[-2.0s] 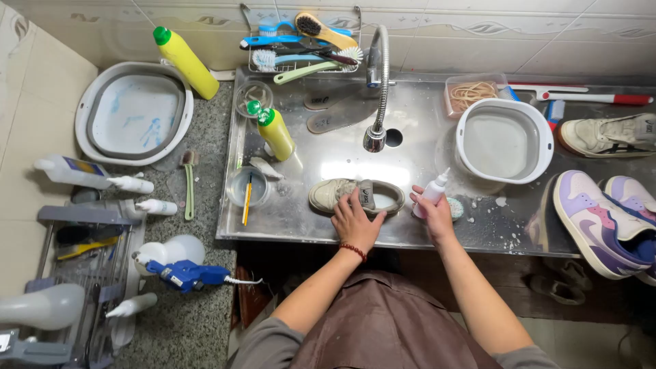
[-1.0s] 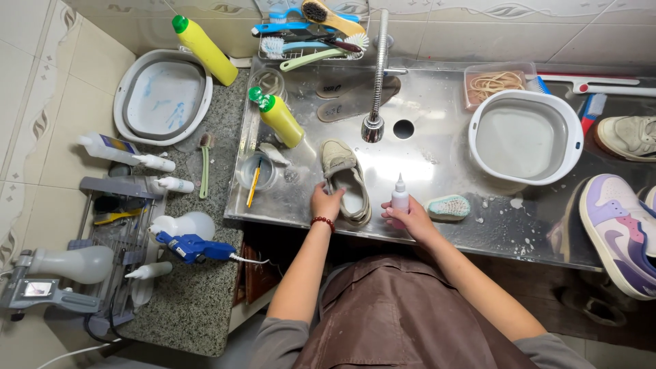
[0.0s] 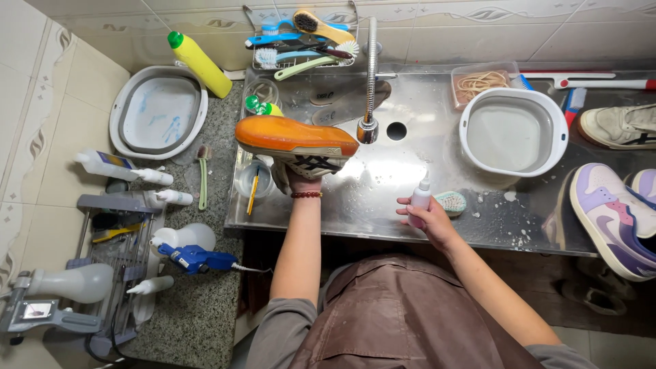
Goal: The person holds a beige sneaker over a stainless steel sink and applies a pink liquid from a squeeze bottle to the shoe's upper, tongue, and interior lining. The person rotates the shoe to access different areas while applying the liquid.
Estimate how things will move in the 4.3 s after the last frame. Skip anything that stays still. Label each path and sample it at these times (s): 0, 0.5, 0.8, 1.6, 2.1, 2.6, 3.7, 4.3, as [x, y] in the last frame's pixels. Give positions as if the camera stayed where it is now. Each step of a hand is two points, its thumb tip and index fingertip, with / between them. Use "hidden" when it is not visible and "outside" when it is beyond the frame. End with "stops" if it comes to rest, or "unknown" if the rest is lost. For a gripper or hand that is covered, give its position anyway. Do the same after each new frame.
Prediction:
beige sneaker: [298, 147] [347, 168] [381, 196] stops
squeeze bottle of pink liquid: [419, 204] [441, 213] [444, 218] [432, 188] [411, 179] [406, 179] [406, 170] [411, 170]
left hand: [283, 150]/[296, 138] [314, 166]/[326, 158] [359, 178]/[366, 177] [377, 196]/[377, 184] [377, 199]/[381, 184] stops
right hand: [408, 207]/[406, 199] [432, 224]/[432, 208] [436, 234]/[445, 213] [444, 188]/[438, 188] [421, 172]/[416, 176] [399, 182]/[407, 175] [398, 175]/[406, 168] [403, 173]/[410, 169]

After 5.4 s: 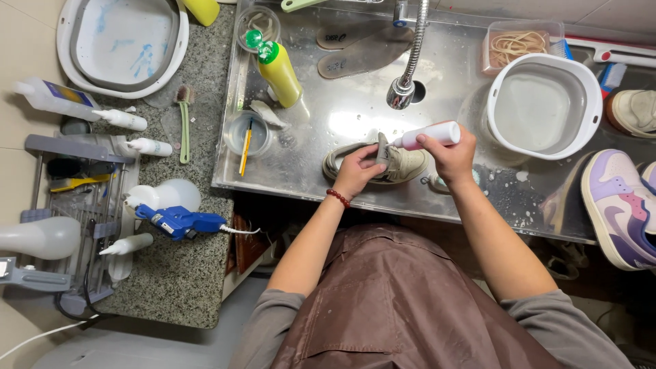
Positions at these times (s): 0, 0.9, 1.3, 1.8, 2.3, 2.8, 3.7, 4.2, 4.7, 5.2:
squeeze bottle of pink liquid: [427, 136] [434, 144] [432, 150] [435, 154] [433, 159] [432, 159] [428, 143] [422, 135] [426, 131] [426, 138]
right hand: [421, 137]/[429, 133] [426, 148]/[433, 142] [425, 154]/[432, 147] [427, 157]/[435, 153] [426, 161]/[434, 157] [424, 161]/[432, 157] [419, 146]/[427, 141] [413, 138]/[421, 132] [417, 133]/[426, 129] [420, 136]/[427, 137]

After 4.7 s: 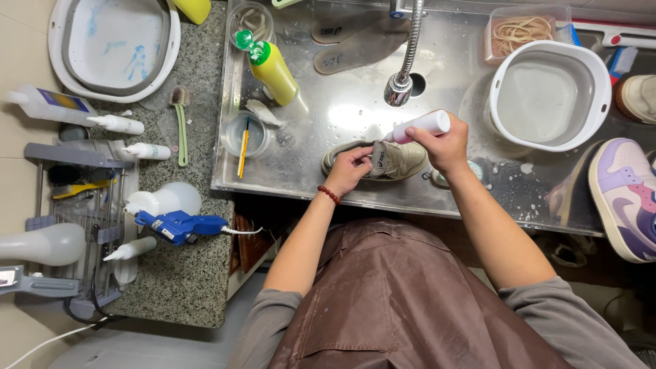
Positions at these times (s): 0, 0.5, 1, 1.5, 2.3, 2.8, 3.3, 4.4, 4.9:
beige sneaker: [378, 161] [378, 161] [380, 160] [380, 158] [383, 157] [392, 162] [389, 175] [383, 171] [385, 164]
squeeze bottle of pink liquid: [419, 128] [420, 134] [430, 149] [429, 154] [431, 159] [447, 169] [434, 159] [427, 166] [422, 172]
left hand: [372, 165]/[377, 149] [369, 163]/[372, 150] [365, 151]/[369, 153] [362, 153]/[370, 150] [358, 154]/[368, 149] [355, 161]/[371, 151] [357, 170]/[374, 158] [361, 170]/[373, 162] [356, 162]/[367, 154]
right hand: [410, 130]/[419, 126] [414, 133]/[421, 133] [432, 144]/[431, 144] [424, 151]/[426, 152] [425, 157]/[427, 155] [450, 169]/[443, 163] [425, 163]/[429, 154] [418, 172]/[422, 163] [411, 179]/[415, 169]

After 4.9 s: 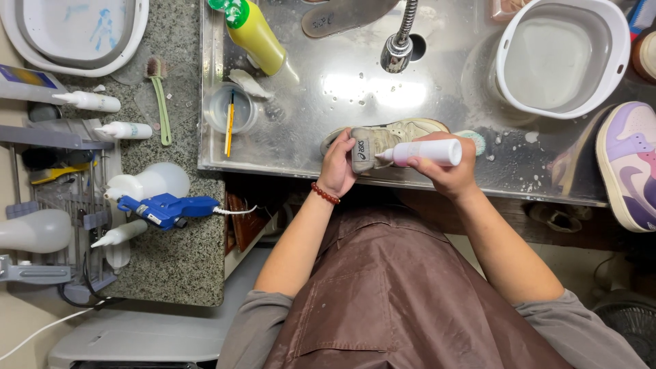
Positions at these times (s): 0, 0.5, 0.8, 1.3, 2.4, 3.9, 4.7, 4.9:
squeeze bottle of pink liquid: [423, 153] [424, 155] [421, 155] [418, 157] [415, 156] [436, 139] [440, 131] [433, 124]
right hand: [411, 161]/[416, 149] [413, 162]/[416, 149] [410, 163]/[415, 150] [406, 164]/[410, 151] [400, 163]/[408, 148] [427, 140]/[430, 132] [431, 132]/[435, 126] [423, 126]/[428, 121]

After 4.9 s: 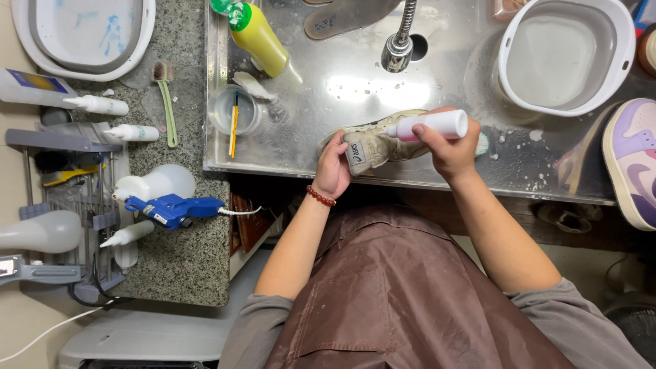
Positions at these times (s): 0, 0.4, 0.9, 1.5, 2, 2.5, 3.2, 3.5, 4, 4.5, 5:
beige sneaker: [379, 142] [376, 145] [371, 142] [370, 139] [369, 138] [368, 133] [369, 128] [370, 127] [368, 126] [369, 128] [382, 122]
squeeze bottle of pink liquid: [428, 126] [423, 126] [423, 132] [420, 135] [423, 132] [424, 136] [403, 145] [402, 148] [410, 146] [422, 130] [476, 131]
left hand: [344, 144]/[355, 134] [346, 153]/[355, 147] [335, 145]/[348, 129] [329, 141]/[343, 130] [326, 139]/[338, 129] [322, 136]/[335, 127] [324, 133]/[335, 124] [323, 134]/[335, 123] [324, 132]/[334, 121] [325, 131]/[336, 121] [364, 113]/[363, 118]
right hand: [419, 128]/[423, 123] [412, 128]/[419, 124] [412, 137]/[419, 131] [409, 140]/[415, 132] [410, 134]/[416, 129] [411, 137]/[417, 131] [392, 152]/[399, 140] [391, 156]/[397, 142] [398, 151]/[404, 140] [409, 131]/[416, 126] [496, 122]/[471, 127]

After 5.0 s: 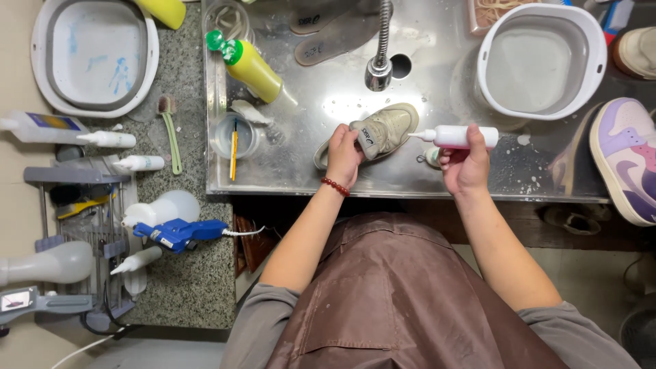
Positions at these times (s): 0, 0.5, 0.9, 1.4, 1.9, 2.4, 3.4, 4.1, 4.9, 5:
squeeze bottle of pink liquid: [460, 136] [487, 167] [490, 142] [467, 104] [462, 96] [462, 96] [463, 107] [464, 107] [466, 118] [464, 122]
left hand: [356, 129]/[355, 134] [398, 125]/[397, 118] [415, 128]/[403, 107] [415, 128]/[395, 109] [415, 126]/[393, 109] [416, 126]/[395, 110] [415, 125]/[404, 109] stops
right hand: [477, 126]/[456, 133] [509, 158]/[481, 165] [498, 137]/[489, 138] [462, 99]/[463, 105] [452, 93]/[455, 97] [450, 95]/[454, 96] [449, 109]/[456, 107] [449, 109]/[456, 107] [453, 125]/[464, 113] [453, 130]/[461, 115]

